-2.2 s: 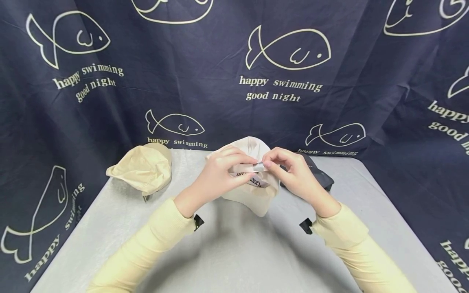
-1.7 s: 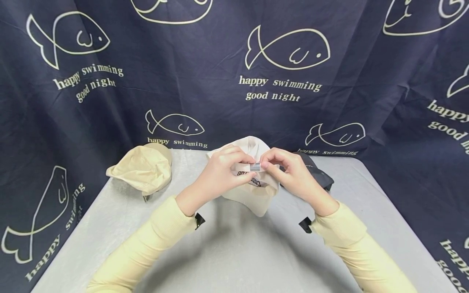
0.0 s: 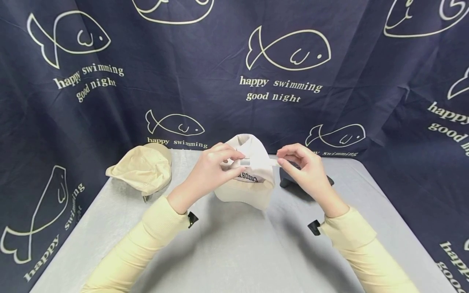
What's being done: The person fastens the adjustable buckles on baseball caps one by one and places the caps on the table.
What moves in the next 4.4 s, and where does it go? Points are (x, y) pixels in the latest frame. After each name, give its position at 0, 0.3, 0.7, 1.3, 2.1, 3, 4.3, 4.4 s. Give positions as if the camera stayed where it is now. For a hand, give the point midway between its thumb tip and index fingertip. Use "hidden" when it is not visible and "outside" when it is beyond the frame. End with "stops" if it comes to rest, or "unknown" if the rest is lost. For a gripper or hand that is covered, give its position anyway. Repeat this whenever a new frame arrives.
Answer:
left hand: (248, 164) (252, 164) (255, 164) (255, 167) (252, 165) (227, 150) (227, 153) (227, 154)
right hand: (283, 159) (271, 162) (260, 165) (256, 162) (258, 163) (262, 165) (257, 182) (259, 177)

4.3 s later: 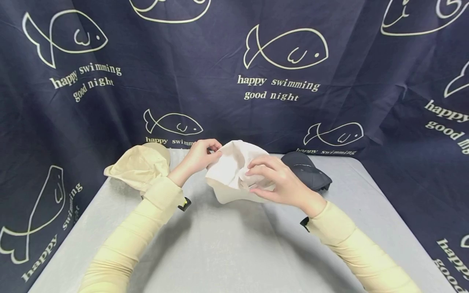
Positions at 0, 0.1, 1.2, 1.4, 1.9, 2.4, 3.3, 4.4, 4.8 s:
white baseball cap with black lettering: (239, 171) (239, 171) (245, 172) (245, 172) (244, 163) (247, 152) (248, 150) (249, 171) (250, 171)
left hand: (225, 153) (225, 153) (227, 155) (227, 156) (228, 149) (232, 141) (237, 140) (240, 165) (242, 169)
right hand: (255, 181) (256, 176) (264, 156) (265, 157) (266, 153) (271, 143) (273, 145) (272, 167) (274, 170)

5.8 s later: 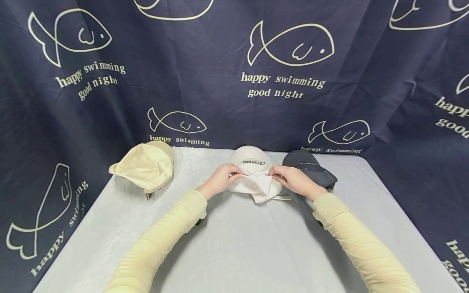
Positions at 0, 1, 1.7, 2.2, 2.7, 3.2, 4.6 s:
white baseball cap with black lettering: (254, 175) (252, 175) (264, 174) stops
left hand: (247, 176) (236, 173) (199, 172) (166, 177) (146, 180) (135, 181) (140, 163)
right hand: (276, 178) (277, 174) (249, 169) (225, 169) (199, 178) (181, 186) (176, 184)

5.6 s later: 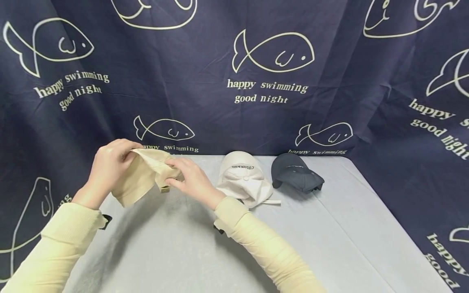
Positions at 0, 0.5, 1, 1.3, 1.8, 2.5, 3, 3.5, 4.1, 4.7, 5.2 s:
beige baseball cap with brass buckle: (143, 174) (151, 177) (163, 178) (173, 178) (192, 183) (215, 184) (226, 179) stops
left hand: (141, 150) (149, 147) (158, 145) (167, 146) (189, 150) (213, 154) (224, 149) (220, 143) (223, 153) (236, 169) (241, 173)
right hand: (169, 172) (181, 169) (193, 162) (204, 161) (224, 163) (248, 162) (256, 158) stops

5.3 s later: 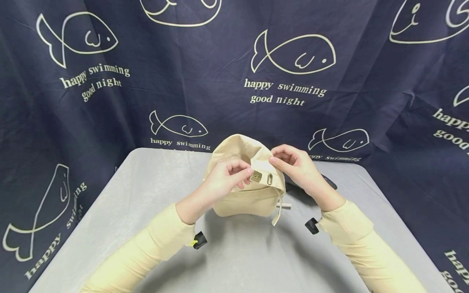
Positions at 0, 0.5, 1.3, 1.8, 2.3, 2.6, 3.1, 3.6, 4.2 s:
left hand: (257, 173) (259, 175) (261, 172) (262, 173) (262, 174) (263, 174) (263, 178) (268, 196) (279, 203)
right hand: (275, 158) (279, 158) (265, 176) (265, 176) (266, 176) (266, 175) (270, 172) (268, 168) (268, 167)

